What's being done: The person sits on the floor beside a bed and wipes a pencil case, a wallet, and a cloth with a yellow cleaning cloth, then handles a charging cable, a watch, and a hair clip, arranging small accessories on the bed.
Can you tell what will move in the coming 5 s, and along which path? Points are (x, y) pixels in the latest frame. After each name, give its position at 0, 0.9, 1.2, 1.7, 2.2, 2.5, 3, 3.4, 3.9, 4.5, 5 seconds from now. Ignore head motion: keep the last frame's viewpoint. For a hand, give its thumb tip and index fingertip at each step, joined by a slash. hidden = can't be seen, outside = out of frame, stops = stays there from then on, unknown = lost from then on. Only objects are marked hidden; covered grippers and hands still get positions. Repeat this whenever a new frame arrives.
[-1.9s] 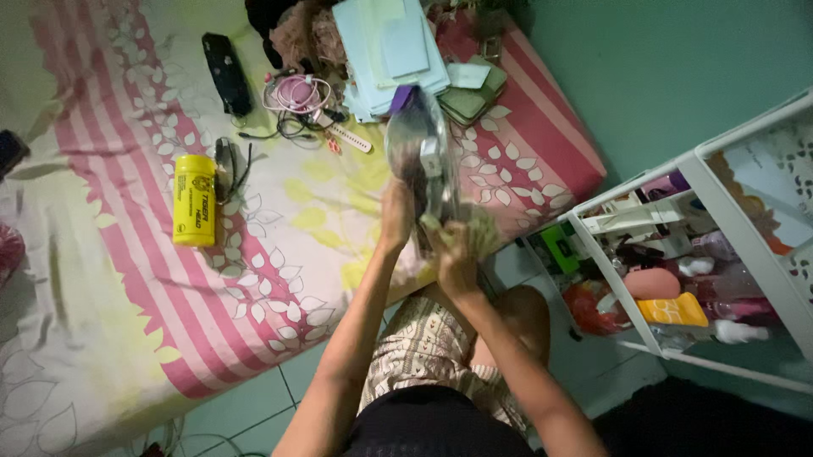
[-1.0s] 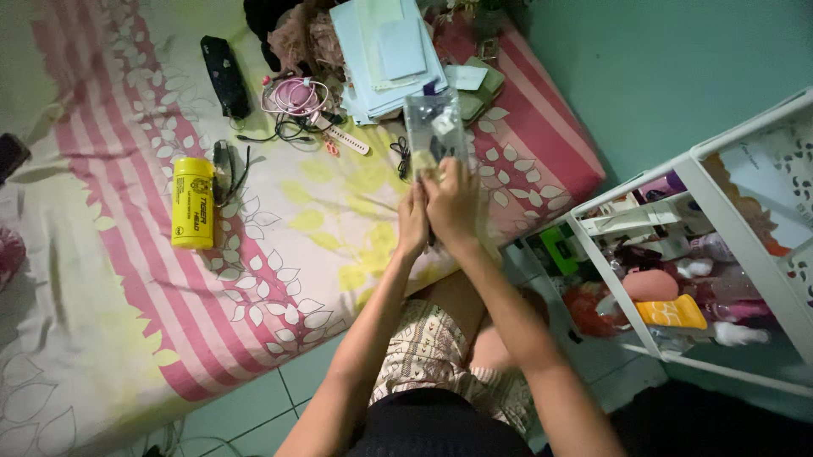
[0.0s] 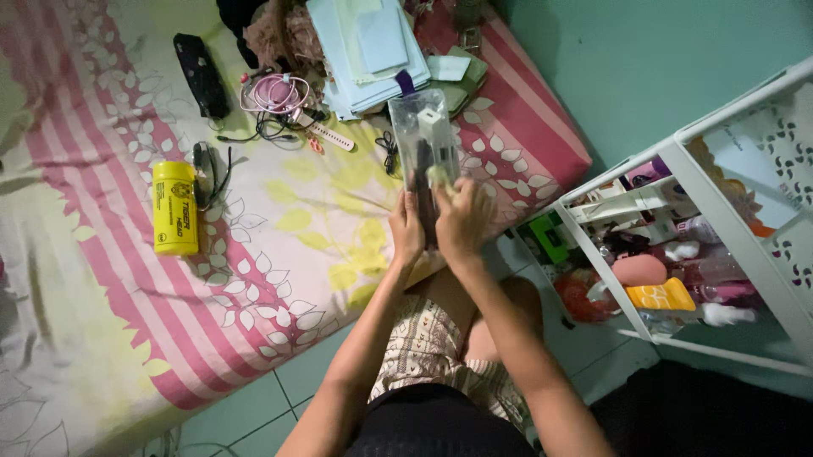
clear panda-print pencil case with purple zipper: (426, 159) (425, 165) (420, 165) (413, 170) (410, 155) (408, 159) (417, 169) (421, 162) (422, 163) (418, 185) (435, 206)
yellow cleaning cloth: (460, 190) (477, 247) (472, 238) (453, 231) (455, 236) (464, 222) (452, 193) (456, 195) (443, 200) (433, 286) (478, 230)
left hand: (410, 192)/(413, 176) (406, 179)/(421, 180) (396, 182)/(412, 181) (374, 189)/(401, 172) (392, 189)/(406, 178) (377, 192)/(399, 196) (395, 206)/(418, 210) (409, 205)/(428, 204) (414, 200)/(427, 205) (389, 212)/(381, 188) (379, 204)/(380, 199)
right hand: (441, 192)/(451, 192) (442, 229)/(458, 223) (457, 229)/(462, 218) (437, 235)/(432, 218) (435, 236)/(428, 228) (432, 226)/(429, 219) (454, 212)/(450, 199) (458, 212)/(453, 199) (441, 220)/(446, 216) (447, 296)/(429, 291) (493, 189)/(495, 178)

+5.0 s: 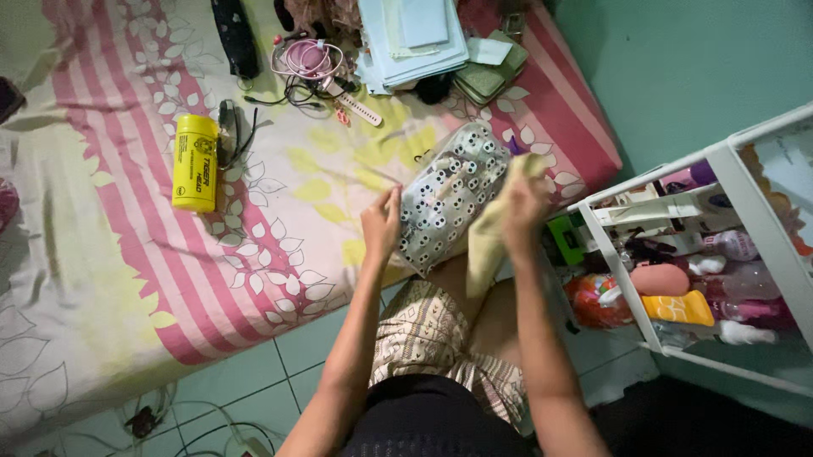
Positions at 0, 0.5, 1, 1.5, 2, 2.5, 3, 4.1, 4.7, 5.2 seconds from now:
clear panda-print pencil case with purple zipper: (451, 197) (443, 201) (446, 198) (447, 192) (452, 189) (451, 188) (452, 187) (456, 178) (462, 174) (463, 175)
yellow cleaning cloth: (493, 226) (474, 236) (468, 243) (473, 231) (476, 223) (486, 226) (469, 226) (468, 241) (471, 253) (446, 244)
left hand: (396, 188)/(397, 183) (397, 188)/(401, 187) (373, 173)/(400, 170) (363, 174)/(386, 156) (412, 178)/(402, 171) (404, 173)/(398, 169) (398, 174)/(395, 168) (378, 173)/(380, 153) (380, 204)/(400, 201) (389, 205)/(408, 212)
right hand: (513, 186)/(516, 175) (482, 163)/(488, 163) (465, 153)/(471, 166) (458, 146)/(466, 159) (473, 152)/(479, 148) (472, 172)/(484, 177) (463, 205)/(471, 206) (426, 206)/(434, 198) (417, 232)/(426, 231) (428, 247)/(427, 246)

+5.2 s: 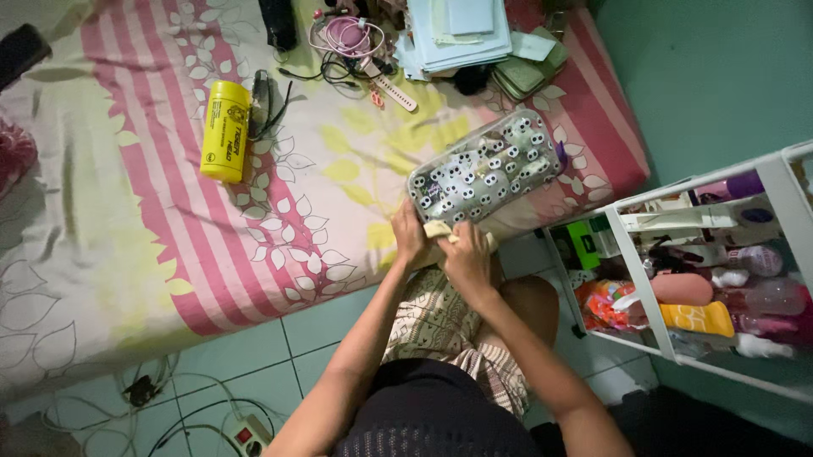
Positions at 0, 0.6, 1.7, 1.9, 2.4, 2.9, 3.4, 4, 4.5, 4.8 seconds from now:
clear panda-print pencil case with purple zipper: (484, 171) (489, 160) (476, 167) (477, 168) (478, 170) (470, 170) (465, 166) (476, 165) stops
yellow cleaning cloth: (460, 239) (468, 230) (498, 223) (479, 235) (493, 247) (506, 221) (517, 197) (523, 200) (519, 189) (527, 180)
left hand: (407, 194)/(425, 203) (425, 196)/(427, 198) (412, 194)/(408, 209) (411, 196)/(412, 208) (460, 182)/(450, 151) (456, 180)/(443, 146) (460, 188)/(441, 150) (445, 200)/(407, 153) (462, 184)/(421, 152) (476, 200)/(434, 158)
right hand: (442, 241)/(440, 239) (425, 198)/(423, 190) (501, 158)/(504, 165) (436, 207)/(445, 205) (470, 209)/(481, 204) (492, 211)/(498, 203) (468, 161)/(464, 157) (490, 145)/(484, 147) (491, 137)/(490, 139) (484, 122)/(488, 122)

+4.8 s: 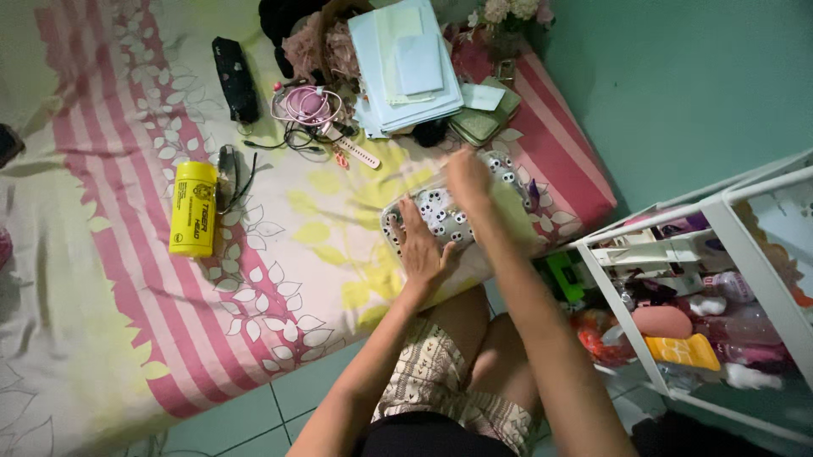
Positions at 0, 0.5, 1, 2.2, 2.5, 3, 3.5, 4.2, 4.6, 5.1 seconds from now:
clear panda-print pencil case with purple zipper: (453, 206) (452, 211) (446, 205) (465, 218) (443, 192) (434, 199) (441, 196) (439, 202) (440, 213) (458, 238)
yellow cleaning cloth: (506, 211) (504, 228) (494, 225) (484, 242) (480, 216) (453, 223) (473, 217) (510, 237) (576, 283) (544, 273)
left hand: (454, 239)/(409, 202) (402, 234)/(384, 200) (467, 246)/(445, 205) (447, 252)/(425, 218) (434, 256)/(392, 207) (415, 258)/(384, 209) (403, 231)/(407, 221) (441, 247)/(447, 241) (418, 198)/(436, 186) (445, 225)/(434, 214)
right hand: (456, 159)/(460, 159) (465, 191)/(469, 194) (502, 150)/(500, 154) (500, 182)/(505, 182) (492, 150)/(495, 151) (438, 162)/(439, 163) (476, 164)/(473, 174) (528, 219)/(525, 218) (614, 239)/(616, 229) (595, 233)/(601, 222)

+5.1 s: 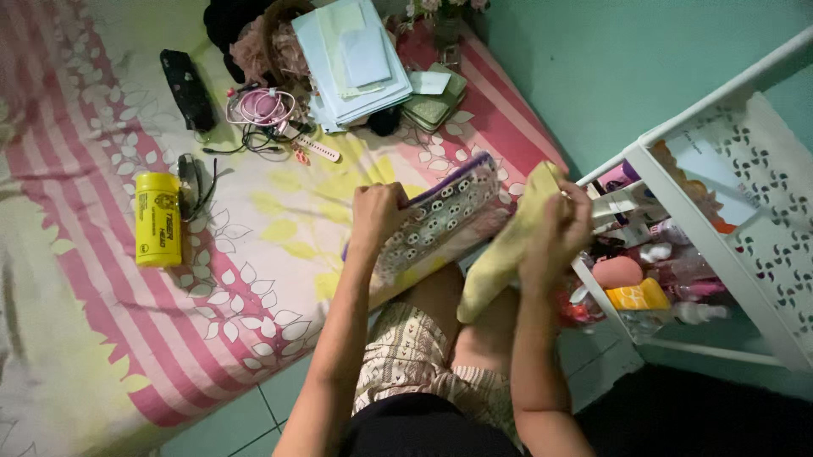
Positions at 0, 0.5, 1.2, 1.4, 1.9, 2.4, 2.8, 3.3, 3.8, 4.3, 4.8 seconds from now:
clear panda-print pencil case with purple zipper: (429, 222) (432, 207) (431, 199) (432, 199) (431, 196) (440, 197) (436, 203) (443, 203) (432, 194) (418, 201) (431, 186)
yellow cleaning cloth: (511, 244) (457, 253) (458, 238) (457, 233) (463, 229) (434, 226) (463, 227) (443, 210) (441, 236) (460, 229) (449, 242)
left hand: (415, 211)/(404, 202) (401, 203)/(410, 183) (411, 196)/(416, 174) (411, 194)/(418, 173) (403, 170)/(402, 166) (397, 233)/(390, 228) (410, 230)/(400, 231) (412, 231)/(405, 230) (388, 216)/(381, 215) (374, 194)/(374, 198) (387, 231)/(368, 205)
right hand: (552, 199)/(556, 189) (420, 206)/(416, 206) (445, 188)/(445, 190) (457, 178)/(452, 176) (451, 191)/(450, 190) (420, 220)/(420, 207) (431, 167)/(438, 169) (428, 207)/(422, 199) (410, 240)/(400, 225) (439, 187)/(433, 165) (422, 193)/(416, 193)

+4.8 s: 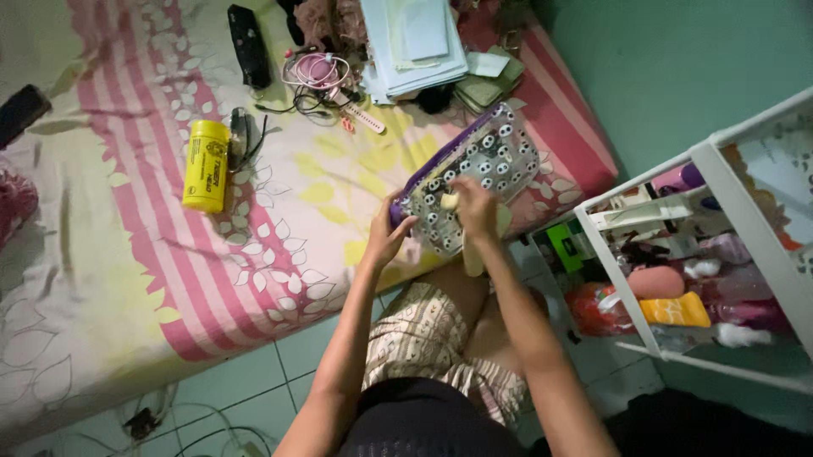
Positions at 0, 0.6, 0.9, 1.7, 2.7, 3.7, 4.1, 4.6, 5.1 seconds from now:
clear panda-print pencil case with purple zipper: (467, 175) (464, 208) (468, 205) (468, 212) (463, 181) (447, 191) (444, 190) (403, 184) (411, 199)
yellow cleaning cloth: (478, 234) (519, 255) (474, 241) (457, 265) (489, 231) (448, 301) (429, 254) (478, 218) (444, 238)
left hand: (417, 214)/(402, 186) (428, 177)/(427, 181) (432, 187)/(437, 190) (439, 157)/(466, 161) (426, 128)/(466, 130) (387, 120)/(430, 118) (372, 131)/(409, 120) (303, 160)/(331, 145) (395, 192)/(397, 177)
right hand: (459, 181)/(452, 180) (548, 199)/(553, 185) (433, 216)/(435, 196) (463, 248)/(460, 240) (455, 203)/(453, 172) (450, 249)/(440, 230) (450, 250)/(437, 221) (458, 194)/(449, 186) (422, 158)/(423, 166)

